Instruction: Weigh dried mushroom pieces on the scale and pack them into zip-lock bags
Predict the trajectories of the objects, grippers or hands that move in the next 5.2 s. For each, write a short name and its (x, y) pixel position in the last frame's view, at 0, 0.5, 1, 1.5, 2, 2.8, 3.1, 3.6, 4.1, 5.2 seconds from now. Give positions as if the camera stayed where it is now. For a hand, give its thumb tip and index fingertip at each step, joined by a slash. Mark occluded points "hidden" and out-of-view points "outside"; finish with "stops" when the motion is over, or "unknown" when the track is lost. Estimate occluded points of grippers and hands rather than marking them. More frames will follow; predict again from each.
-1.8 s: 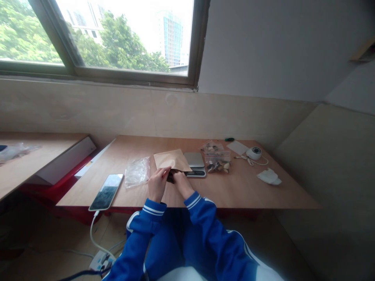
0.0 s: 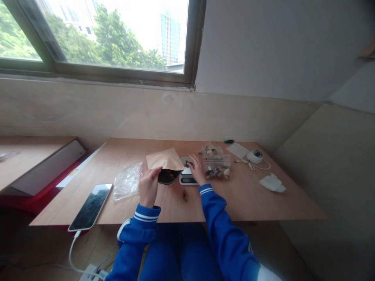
left hand: (159, 172)/(162, 168) (160, 176)/(163, 172) (158, 177)/(162, 173) (152, 174)/(154, 170) (153, 175)/(155, 172) (152, 176)/(153, 172) (159, 176)/(161, 173) (159, 186)/(161, 181) (155, 183)/(156, 179) (157, 178)/(159, 174)
right hand: (190, 162)/(189, 158) (166, 177)/(162, 172) (168, 183)/(162, 179) (191, 173)/(187, 167) (190, 177)/(187, 171) (199, 166)/(198, 162) (182, 189)/(172, 185) unknown

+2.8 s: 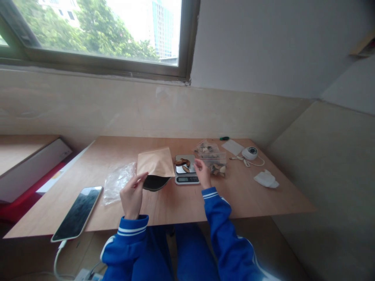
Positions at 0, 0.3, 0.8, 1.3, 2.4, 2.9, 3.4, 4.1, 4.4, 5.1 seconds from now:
left hand: (145, 178)/(147, 174) (154, 177)/(155, 173) (153, 188)/(155, 182) (149, 185)/(150, 180) (151, 180)/(153, 175) (147, 180)/(148, 176) (149, 181)/(149, 177) (150, 182)/(150, 178) (151, 183)/(152, 179) (147, 182)/(149, 178)
right hand: (195, 165)/(195, 160) (178, 190)/(168, 187) unknown

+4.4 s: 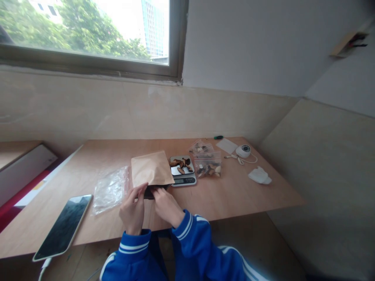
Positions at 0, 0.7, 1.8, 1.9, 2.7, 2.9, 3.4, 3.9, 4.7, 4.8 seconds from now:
left hand: (144, 189)/(145, 184) (140, 187)/(141, 183) (136, 187)/(137, 183) (137, 187)/(138, 183) (118, 194)/(117, 186) (123, 193)/(119, 189) (119, 193)/(117, 194) stops
right hand: (155, 199)/(147, 190) (150, 196)/(146, 195) (190, 174)/(185, 171) (192, 175)/(187, 172) (201, 187)/(194, 183) (196, 179)/(192, 174) (189, 167)/(188, 167) (188, 169)/(189, 168) (194, 171)/(194, 172) (191, 168)/(191, 169)

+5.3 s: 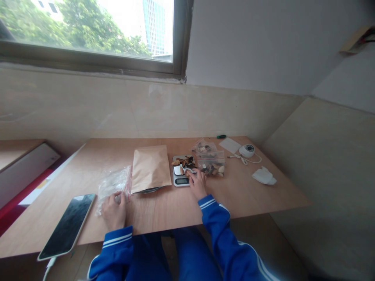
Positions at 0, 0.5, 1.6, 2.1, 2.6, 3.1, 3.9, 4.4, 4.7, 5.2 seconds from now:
small clear zip-lock bag: (114, 186) (114, 186) (165, 182) (175, 187) (171, 188) (168, 191) (173, 193) (170, 192) (173, 190) (174, 183)
left hand: (122, 193)/(121, 193) (122, 193)/(121, 193) (171, 201)/(161, 189) (170, 203)/(174, 198) (159, 195)/(160, 199) (163, 196)/(163, 199) (169, 195)/(169, 195) (165, 196)/(165, 199) (166, 192)/(167, 194) (168, 189)/(168, 189)
right hand: (191, 177)/(187, 172) (187, 171)/(184, 166) (174, 198)/(171, 192) (174, 197)/(176, 201) (190, 186)/(187, 188) (193, 168)/(192, 163) (180, 182)/(173, 174) (180, 171)/(181, 165) (186, 168)/(184, 162) (187, 161)/(183, 157)

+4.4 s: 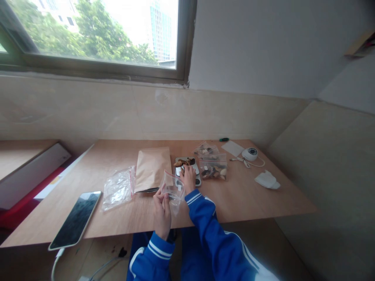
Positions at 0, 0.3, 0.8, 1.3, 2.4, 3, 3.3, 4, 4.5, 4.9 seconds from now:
small clear zip-lock bag: (172, 192) (174, 190) (175, 184) (173, 190) (168, 190) (175, 186) (180, 186) (188, 194) stops
left hand: (166, 195)/(166, 198) (168, 192)/(168, 193) (169, 188)/(169, 189) (168, 192)/(168, 193) (162, 195)/(162, 198) (168, 192)/(168, 190) (175, 194)/(175, 194) (181, 190)/(183, 187) (174, 184)/(176, 187) (173, 186)/(173, 192)
right hand: (182, 172)/(182, 166) (187, 169)/(186, 163) (189, 162)/(184, 158) (179, 165)/(180, 161) (188, 161)/(186, 158) (186, 173)/(181, 168) (181, 189)/(187, 175) (202, 187)/(192, 181) (204, 184)/(199, 184) (203, 184)/(197, 188)

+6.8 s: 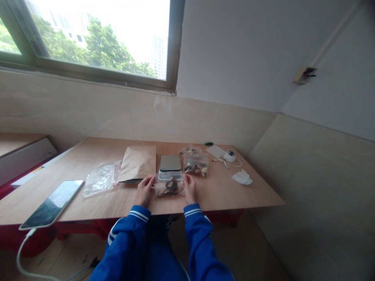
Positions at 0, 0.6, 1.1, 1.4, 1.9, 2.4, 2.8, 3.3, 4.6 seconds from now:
right hand: (185, 176)/(183, 176) (185, 176)/(184, 177) (184, 176)/(183, 176) (180, 177)/(180, 175) (182, 177)/(181, 177) (183, 177)/(181, 178) (179, 179)/(178, 178) (180, 179)/(180, 178) (164, 179)/(161, 179)

